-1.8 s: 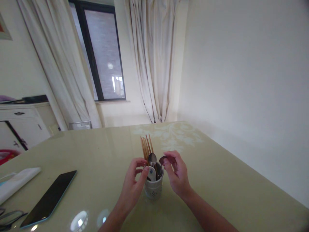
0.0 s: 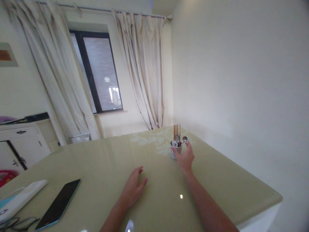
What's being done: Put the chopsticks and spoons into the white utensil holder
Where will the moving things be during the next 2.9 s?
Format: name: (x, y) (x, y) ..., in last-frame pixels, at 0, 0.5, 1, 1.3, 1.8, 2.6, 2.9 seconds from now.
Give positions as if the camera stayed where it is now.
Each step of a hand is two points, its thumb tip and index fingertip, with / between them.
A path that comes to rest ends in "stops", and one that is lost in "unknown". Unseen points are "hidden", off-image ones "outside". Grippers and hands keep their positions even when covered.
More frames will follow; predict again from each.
left hand: (145, 178)/(143, 168) (149, 185)/(153, 172) (148, 181)/(152, 167) (147, 179)/(150, 166) (140, 174)/(141, 165) (132, 168)/(129, 177) (133, 167)/(127, 178)
right hand: (174, 146)/(186, 141) (136, 199)/(132, 176) (136, 195)/(136, 171) (137, 187)/(139, 164) (156, 159)/(161, 150) (169, 148)/(184, 145) (170, 148)/(179, 144)

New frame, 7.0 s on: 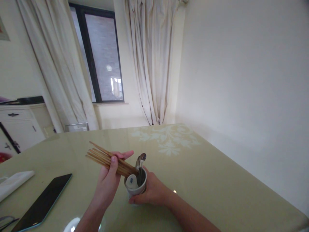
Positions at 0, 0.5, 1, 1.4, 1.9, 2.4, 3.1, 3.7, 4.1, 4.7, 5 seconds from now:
white utensil holder: (136, 186) (137, 187) (136, 187) (136, 187) (136, 186) (137, 185) (138, 184) (142, 179) (142, 178) (141, 185) (141, 185)
bunch of wooden chopsticks: (112, 161) (94, 161) (113, 162) (114, 171) (118, 167) (119, 171) (121, 167) (125, 172) stops
long-handled metal spoon: (143, 159) (142, 160) (142, 159) (141, 159) (142, 159) (142, 158) (142, 158) (147, 154) (147, 154) (150, 155) (152, 157)
metal spoon: (139, 164) (134, 165) (134, 164) (134, 165) (134, 164) (134, 164) (135, 163) (140, 159) (140, 159) (143, 158) (143, 158)
white ceramic spoon: (132, 182) (132, 180) (130, 181) (130, 180) (130, 179) (131, 179) (132, 178) (136, 173) (136, 172) (138, 174) (138, 174)
left hand: (116, 155)/(120, 159) (101, 151)/(104, 150) (121, 160)/(121, 160) (125, 169)/(122, 168) (120, 172)/(119, 169) (120, 167)/(120, 170) (120, 167)/(121, 166) (129, 175)/(127, 162) (130, 175)/(128, 163) (131, 172)/(136, 164) (131, 160)/(136, 157)

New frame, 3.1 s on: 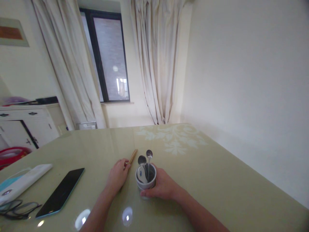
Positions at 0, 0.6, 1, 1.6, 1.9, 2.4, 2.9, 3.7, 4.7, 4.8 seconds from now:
white utensil holder: (146, 180) (150, 176) (150, 175) (151, 181) stops
bunch of wooden chopsticks: (129, 164) (128, 176) stops
long-handled metal spoon: (149, 156) (153, 154) (153, 153) (156, 154) (158, 156) (169, 150) (154, 154) (127, 159) (132, 160) (132, 160)
metal spoon: (142, 161) (146, 157) (146, 157) (150, 156) (150, 156) (150, 156) (150, 156) (163, 165) (149, 157) (148, 158)
white ceramic spoon: (141, 175) (145, 169) (145, 169) (149, 170) stops
left hand: (127, 164)/(128, 163) (136, 172)/(133, 160) (137, 172)/(135, 160) (138, 169)/(143, 162) (139, 157)/(143, 155) (147, 163)/(147, 154) (137, 159)/(140, 159) (117, 164)/(119, 168) (139, 160)/(141, 155) (140, 162)/(144, 158)
right hand: (141, 198)/(142, 173) (144, 189)/(146, 167) (146, 192)/(147, 166) (157, 163)/(153, 157) (156, 156)/(154, 158) (179, 144)/(177, 143) (162, 153)/(161, 148) (170, 149)/(166, 148) (158, 155)/(154, 153) (157, 157)/(153, 153)

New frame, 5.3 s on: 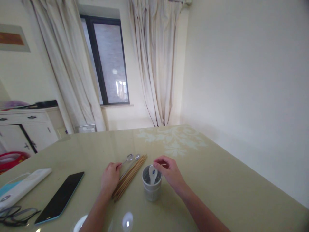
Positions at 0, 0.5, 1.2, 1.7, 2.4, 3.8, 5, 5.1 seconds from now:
metal spoon: (126, 161) (130, 162) (132, 165) stops
white ceramic spoon: (153, 174) (153, 174) (168, 154) (152, 162) (119, 163) stops
left hand: (119, 164)/(121, 165) (122, 166)/(125, 166) (148, 164)/(150, 162) (144, 170)/(148, 162) (114, 165)/(116, 166) (119, 169)/(112, 167) (129, 179)/(133, 167) (129, 180)/(133, 167)
right hand: (153, 163)/(154, 164) (153, 165)/(154, 167) (175, 147)/(175, 151) (157, 159)/(158, 162) (161, 157)/(155, 163) (160, 162)/(151, 167) (156, 186)/(152, 160) (156, 186)/(153, 160)

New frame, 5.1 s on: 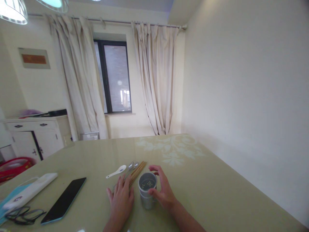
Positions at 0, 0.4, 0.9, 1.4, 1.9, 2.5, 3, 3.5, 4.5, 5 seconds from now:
white utensil holder: (148, 190) (148, 191) (148, 188) (140, 170) (140, 172) (143, 172) (158, 190) stops
single wooden chopstick: hidden hidden hidden hidden hidden hidden hidden hidden (177, 157) (167, 167)
left hand: (127, 188)/(131, 175) (128, 186)/(135, 174) (128, 187)/(135, 175) (123, 182)/(128, 171) (127, 173)/(129, 179) (147, 177)/(137, 163) (145, 177)/(146, 169) (135, 180)/(136, 183) (133, 176)/(131, 170) (132, 177)/(129, 170)
right hand: (151, 193)/(150, 168) (148, 195)/(149, 169) (142, 192)/(148, 169) (138, 175)/(148, 156) (167, 161)/(167, 166) (163, 162)/(163, 168) (166, 161)/(164, 168) (163, 163)/(158, 171) (182, 152)/(180, 153) (169, 159)/(167, 161)

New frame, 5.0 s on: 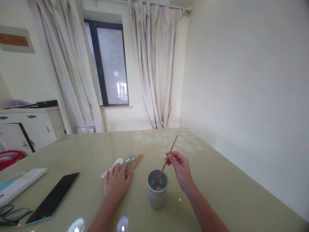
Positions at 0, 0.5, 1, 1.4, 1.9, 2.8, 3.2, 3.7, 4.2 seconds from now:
white ceramic spoon: (114, 166) (119, 165) (123, 166) stops
single wooden chopstick: (166, 162) (162, 164) (161, 164) (161, 163) (160, 166) stops
single wooden chopstick: hidden hidden hidden hidden hidden (153, 167) (187, 151) (165, 164) (159, 168)
left hand: (129, 171)/(125, 164) (129, 171)/(128, 166) (132, 173)/(131, 168) (133, 173)/(131, 169) (133, 173)/(134, 173) (145, 172)/(146, 175) (131, 171)/(132, 173) (133, 174)/(133, 176) (134, 173)/(134, 176)
right hand: (169, 154)/(166, 155) (162, 159)/(160, 160) (161, 159)/(158, 163) (160, 159)/(158, 165) (160, 160)/(160, 163) (155, 161)/(154, 164) (192, 145)/(189, 146) (168, 155)/(164, 157) (162, 157)/(158, 161)

